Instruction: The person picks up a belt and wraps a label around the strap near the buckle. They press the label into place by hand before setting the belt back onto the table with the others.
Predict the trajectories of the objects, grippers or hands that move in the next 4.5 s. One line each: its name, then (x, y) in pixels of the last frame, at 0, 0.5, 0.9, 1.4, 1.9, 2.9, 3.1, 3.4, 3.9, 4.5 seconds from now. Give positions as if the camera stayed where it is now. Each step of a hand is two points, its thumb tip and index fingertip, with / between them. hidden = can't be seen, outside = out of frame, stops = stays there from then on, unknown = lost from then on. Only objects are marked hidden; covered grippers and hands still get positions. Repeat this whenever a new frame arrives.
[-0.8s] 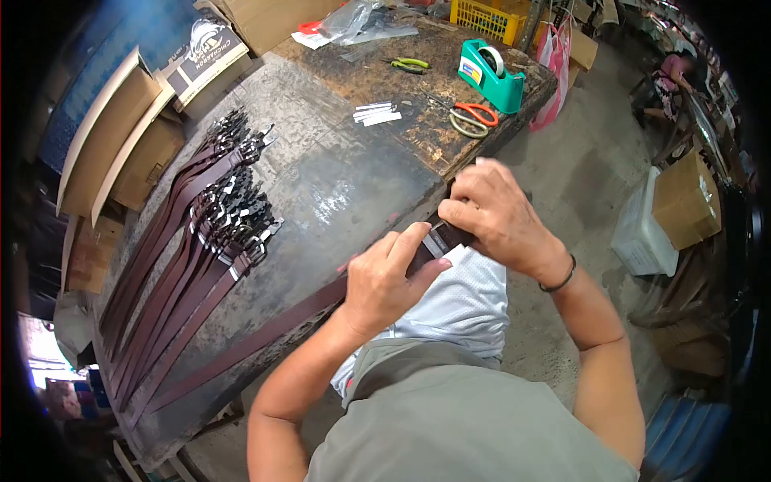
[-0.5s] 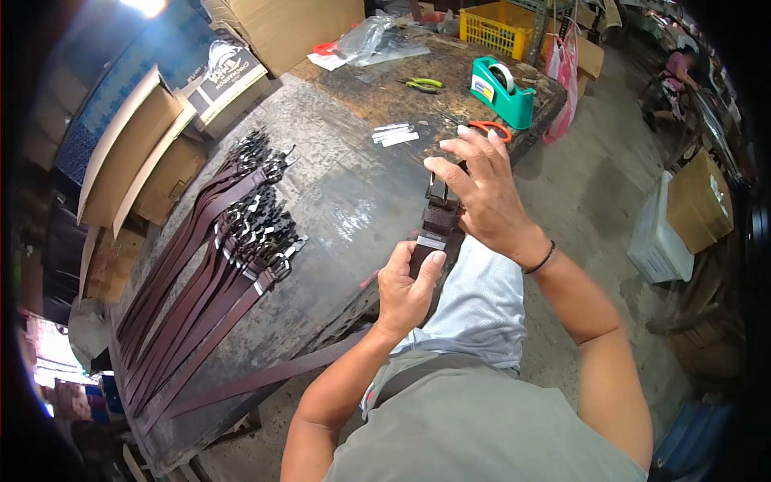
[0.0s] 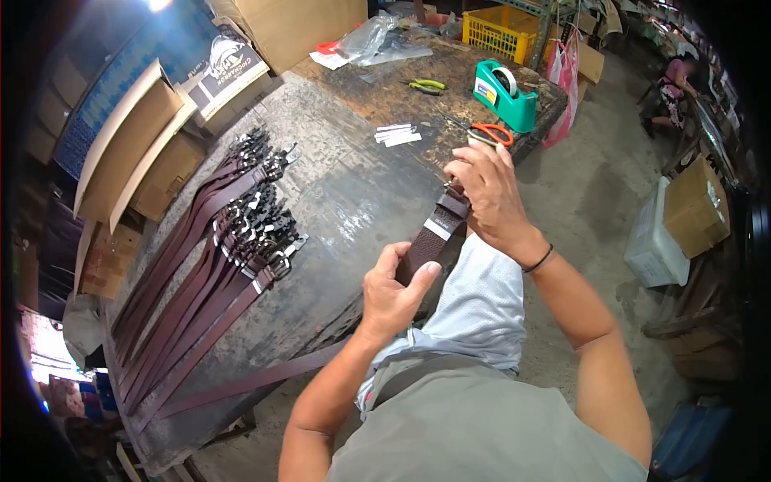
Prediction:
brown leather belt with buckle and white label: (323, 357) (426, 301) (283, 315) (264, 325) (294, 309) (314, 322) (314, 322) (316, 326) (289, 304) (261, 314)
left hand: (431, 263)/(417, 249) (409, 317)/(413, 287) (393, 337)/(396, 317) (374, 335)/(369, 331) (393, 272)/(377, 255) (387, 307)/(399, 307) (388, 312)/(398, 313) (388, 313)/(399, 315) (390, 319)/(386, 334) (386, 293)/(351, 307)
right hand: (463, 193)/(449, 172) (448, 319)/(435, 294) (435, 344)/(435, 326) (443, 343)/(448, 324) (438, 194)/(438, 158) (385, 288)/(385, 296) (385, 288)/(386, 296) (386, 290)/(386, 299) (406, 317)/(381, 289) (389, 296)/(396, 285)

